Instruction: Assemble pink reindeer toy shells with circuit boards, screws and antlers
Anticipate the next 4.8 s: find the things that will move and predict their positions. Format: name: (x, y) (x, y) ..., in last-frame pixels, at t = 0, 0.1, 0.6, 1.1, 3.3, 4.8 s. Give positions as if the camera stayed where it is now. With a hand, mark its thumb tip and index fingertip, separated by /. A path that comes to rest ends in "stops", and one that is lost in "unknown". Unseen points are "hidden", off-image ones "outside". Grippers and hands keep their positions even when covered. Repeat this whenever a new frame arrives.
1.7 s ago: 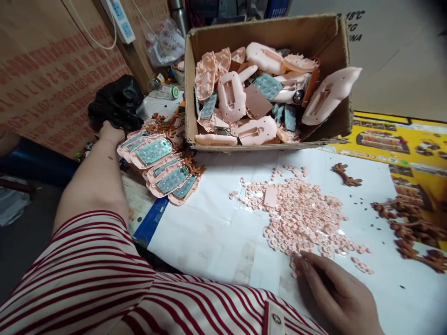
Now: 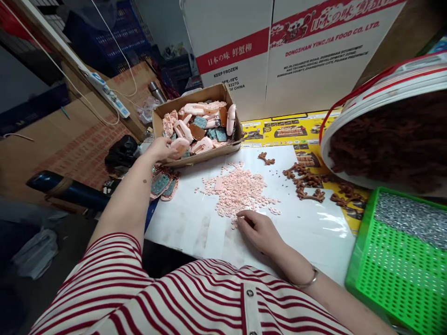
pink toy shell: (179, 147) (171, 139) (218, 196) (263, 241) hidden (260, 263)
green and brown circuit board: hidden hidden (219, 219) (282, 216) (306, 297) (285, 278)
small round speaker: hidden hidden (251, 222) (298, 225) (306, 274) (272, 238)
left hand: (177, 153)/(173, 150) (171, 144)/(167, 142) (218, 204)/(218, 192) (228, 217)/(269, 234) unknown
right hand: (240, 217)/(235, 219) (240, 217)/(235, 219) (241, 236)/(252, 202) (280, 257)/(257, 258) (305, 294)/(293, 257) (275, 244)/(272, 240)

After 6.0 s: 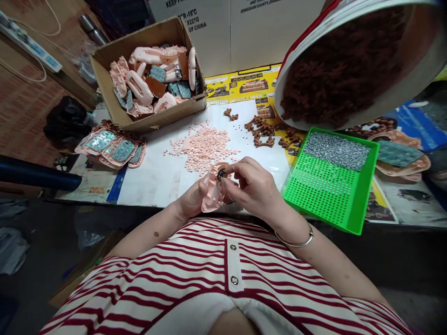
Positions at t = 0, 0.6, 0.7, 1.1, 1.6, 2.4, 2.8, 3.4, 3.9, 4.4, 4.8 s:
green and brown circuit board: hidden (238, 209) (237, 207) (233, 201) (228, 193) (224, 162) (232, 164) (233, 168) (236, 171) (241, 171) (232, 171)
small round speaker: (221, 173) (221, 172) (224, 170) (213, 169) (208, 173) (215, 181) (217, 180) stops
left hand: (202, 183)/(230, 170) (203, 176)/(230, 173) (212, 174)/(232, 172) (219, 168)/(219, 168) (216, 171)/(215, 173) (227, 183)/(224, 178) (221, 181)/(221, 178) (223, 186)/(223, 179) (225, 185)/(221, 182) (223, 185)/(220, 182) (225, 181)/(223, 181)
right hand: (223, 178)/(222, 176) (223, 173)/(222, 173) (225, 173)/(224, 173) (223, 177)/(224, 157) (241, 211)/(224, 185) (221, 165)/(228, 172) (225, 167)/(238, 155) (233, 168)/(240, 154) (237, 169)/(245, 159) (242, 169)/(245, 157) (233, 171)/(233, 160)

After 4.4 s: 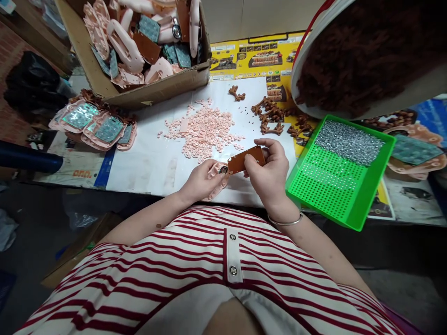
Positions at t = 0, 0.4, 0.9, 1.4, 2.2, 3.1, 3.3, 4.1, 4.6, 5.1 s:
pink toy shell: (216, 181) (214, 184) (215, 184) (213, 179) (212, 174) (211, 173) (211, 173) (206, 178) (207, 178) (213, 174)
green and brown circuit board: (246, 160) (238, 161) (231, 161) (215, 176) (214, 172) (213, 173) (213, 173) (208, 179) (209, 180) (214, 175)
small round speaker: (223, 169) (221, 169) (218, 167) (216, 164) (212, 158) (212, 159) (212, 159) (209, 162) hidden hidden
left hand: (224, 175)/(221, 171) (227, 171)/(225, 170) (223, 171)/(220, 167) (218, 168)/(220, 162) (216, 162)/(217, 158) (215, 163)/(217, 160) (213, 163)/(217, 160) (213, 168)/(215, 165) (216, 168)/(219, 160) (216, 176)/(222, 158)
right hand: (247, 158)/(252, 145) (238, 160)/(240, 148) (231, 165)/(229, 146) (215, 190)/(207, 182) (213, 186)/(204, 179) (213, 189)/(205, 180) (212, 190)/(205, 180) (203, 201)/(202, 182) (202, 192)/(208, 163) (205, 191)/(212, 160)

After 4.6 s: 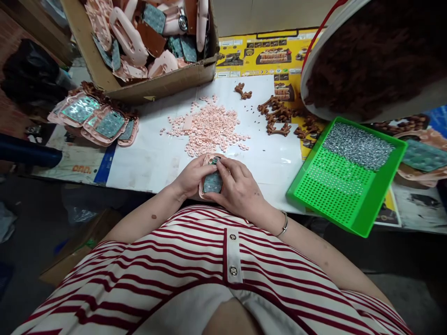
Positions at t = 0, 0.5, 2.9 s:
pink toy shell: (211, 178) (217, 175) (274, 174)
green and brown circuit board: (212, 181) (218, 176) (272, 176)
left hand: (220, 168)/(224, 160) (221, 177)/(226, 158) (291, 177)/(283, 167)
right hand: (205, 192)/(212, 162) (209, 191)/(217, 160) outside

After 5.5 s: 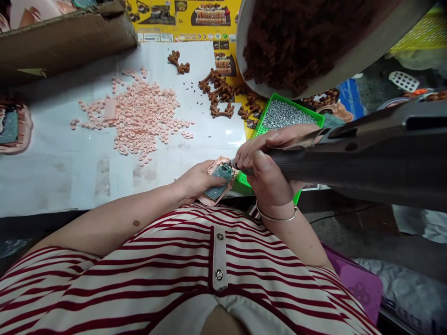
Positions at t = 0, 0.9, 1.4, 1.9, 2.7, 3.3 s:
pink toy shell: (219, 181) (220, 172) (220, 172) (217, 162) (217, 164) (215, 165)
green and brown circuit board: (219, 182) (220, 174) (220, 173) (217, 164) (217, 166) (215, 167)
gray electric screwdriver: (349, 156) (414, 177) (419, 170) (411, 177) (386, 199) (361, 220)
left hand: (232, 184)/(229, 171) (234, 172)/(230, 162) (234, 172)/(230, 160) (231, 161)/(224, 150) (232, 164)/(225, 152) (228, 166)/(224, 156)
right hand: (250, 157)/(262, 145) (322, 157)/(308, 158) (319, 153)/(329, 148) (329, 157)/(339, 151) unknown

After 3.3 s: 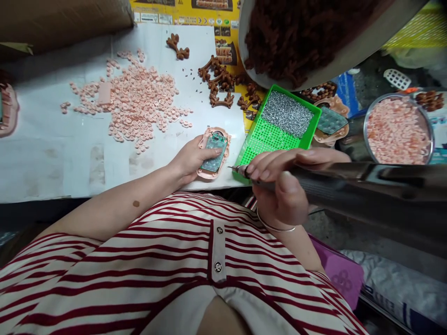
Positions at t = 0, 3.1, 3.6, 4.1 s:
pink toy shell: (213, 154) (209, 156) (201, 158) (168, 153)
green and brown circuit board: (213, 155) (209, 157) (201, 161) (168, 154)
gray electric screwdriver: (356, 194) (328, 193) (398, 205) (389, 210)
left hand: (227, 154)/(222, 145) (220, 154)/(217, 150) (213, 158)/(212, 150) (177, 152)/(184, 138)
right hand: (276, 176)/(267, 182) (233, 182)/(244, 174) (365, 190)/(385, 172) (233, 91)/(223, 87)

